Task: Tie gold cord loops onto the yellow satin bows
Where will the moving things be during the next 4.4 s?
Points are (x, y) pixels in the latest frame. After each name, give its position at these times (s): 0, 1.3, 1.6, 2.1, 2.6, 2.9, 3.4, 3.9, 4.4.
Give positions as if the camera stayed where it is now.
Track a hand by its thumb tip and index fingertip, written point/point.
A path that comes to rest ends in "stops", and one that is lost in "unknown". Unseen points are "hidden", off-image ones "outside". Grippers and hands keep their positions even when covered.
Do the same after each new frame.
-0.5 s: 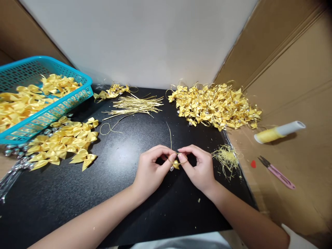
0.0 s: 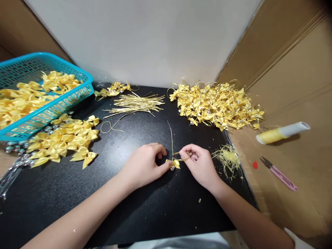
yellow satin bow with silver bell: (175, 164) (176, 155) (176, 154) (175, 154) (174, 154) (171, 149) (151, 131) (156, 142) (184, 186)
gold cord: (173, 151) (176, 151) (176, 151) (175, 148) (177, 148) (174, 154) (170, 140) (173, 147) (180, 157)
left hand: (170, 162)/(166, 159) (177, 159)/(175, 161) (175, 157)/(174, 160) (174, 160)/(170, 165) (170, 159)/(170, 163) (169, 152)/(167, 156) (155, 132)/(151, 135) (160, 141)/(155, 142) (183, 179)/(178, 177)
right hand: (181, 152)/(180, 156) (180, 157)/(180, 160) (179, 155)/(178, 158) (180, 156)/(176, 146) (179, 156)/(177, 161) (176, 161)/(177, 173) (181, 152)/(177, 158) (182, 148)/(183, 162) (182, 145)/(180, 152)

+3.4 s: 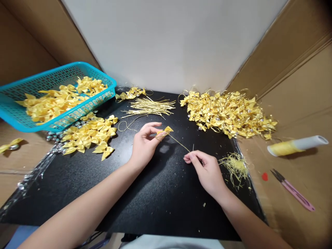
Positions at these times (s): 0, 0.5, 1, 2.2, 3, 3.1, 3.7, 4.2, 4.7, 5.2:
yellow satin bow with silver bell: (165, 132) (170, 140) (187, 176) (181, 151) (181, 152) stops
gold cord: (179, 142) (182, 148) (188, 158) (178, 149) (177, 150) (177, 150) (175, 153) (175, 149) stops
left hand: (166, 133)/(162, 136) (172, 141)/(166, 142) (190, 178)/(185, 176) (183, 153)/(178, 153) (183, 155)/(174, 157) (183, 154)/(174, 158) (184, 156)/(175, 158) (183, 156)/(176, 158) (182, 156)/(175, 159) (182, 155)/(177, 157)
right hand: (189, 154)/(184, 160) (190, 151)/(190, 164) (190, 148)/(187, 155) (190, 158)/(188, 162) stops

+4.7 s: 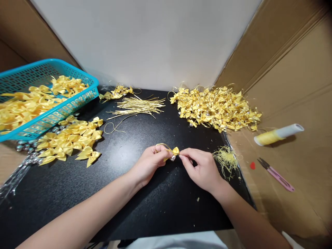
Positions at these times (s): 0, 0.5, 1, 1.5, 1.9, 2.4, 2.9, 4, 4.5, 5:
gold cord: (165, 145) (166, 147) (166, 147) (164, 154) (165, 150) (164, 148) (166, 144) (164, 155) (165, 148) (164, 153)

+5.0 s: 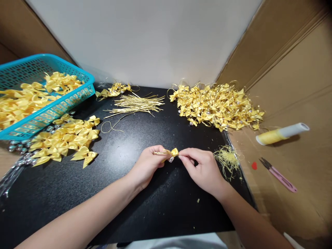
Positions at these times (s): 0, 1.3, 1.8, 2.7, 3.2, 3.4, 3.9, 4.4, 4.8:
yellow satin bow with silver bell: (173, 154) (173, 152) (174, 153) (173, 154) (172, 153) (171, 152) (173, 152) (171, 149) (170, 147)
gold cord: (163, 153) (164, 155) (164, 155) (167, 158) (166, 154) (164, 155) (171, 154) (180, 154) (177, 155)
left hand: (174, 155)/(163, 160) (176, 155)/(166, 158) (176, 155)/(178, 150) (177, 156)/(170, 152) (176, 156)/(165, 153) (174, 154)/(164, 151) (175, 157)/(165, 155) (173, 151)/(164, 148) (172, 150)/(163, 147)
right hand: (181, 156)/(177, 160) (174, 156)/(174, 158) (175, 156)/(177, 159) (175, 158)/(174, 157) (177, 152)/(176, 150) (181, 155)/(178, 156) (182, 152)/(177, 155) (196, 143)/(194, 145) (183, 161)/(184, 156)

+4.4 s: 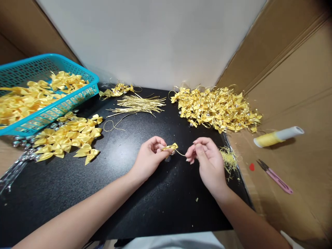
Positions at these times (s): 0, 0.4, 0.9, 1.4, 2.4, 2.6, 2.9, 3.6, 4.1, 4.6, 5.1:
yellow satin bow with silver bell: (171, 148) (170, 147) (171, 147) (171, 147) (174, 150) (175, 150) (175, 150) (175, 151) (175, 151) (175, 150) (178, 152)
gold cord: (180, 154) (177, 154) (186, 147) (187, 146) (169, 139) (168, 138) (169, 140) (169, 138) (169, 137) (169, 137) (171, 139)
left hand: (174, 151)/(165, 147) (173, 149)/(164, 146) (174, 149)/(166, 147) (173, 149)/(169, 149) (174, 152)/(172, 146) (174, 153)/(173, 150) (177, 157)/(173, 150) (174, 155)/(173, 152) (175, 153)/(173, 152) (175, 151)/(171, 152) (177, 153)/(173, 155)
right hand: (196, 143)/(194, 145) (183, 159)/(184, 155) (211, 145)/(211, 140) (205, 143)/(206, 142) (184, 153)/(180, 154) (185, 152)/(182, 153) (185, 153)/(182, 153) (183, 155)/(180, 156) (182, 154)/(179, 156) (180, 158)/(175, 159) (179, 161)/(175, 169)

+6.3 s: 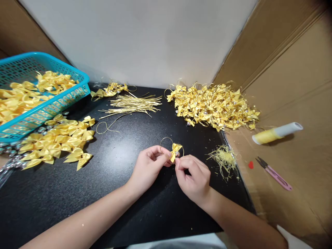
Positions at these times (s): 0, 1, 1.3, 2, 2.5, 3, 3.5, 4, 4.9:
yellow satin bow with silver bell: (175, 152) (174, 151) (174, 152) (174, 151) (173, 152) (172, 152) (170, 150) (169, 147) (169, 156)
gold cord: (167, 138) (164, 140) (164, 141) (163, 141) (163, 146) (160, 145) (160, 144) (160, 142) (160, 156)
right hand: (179, 162)/(177, 174) (178, 156)/(181, 162) (178, 157)/(182, 162) (179, 156)/(182, 162) (178, 156)/(182, 162) (176, 155)/(184, 159) (174, 155)/(173, 158) (181, 152)/(181, 146) (177, 154)/(173, 157)

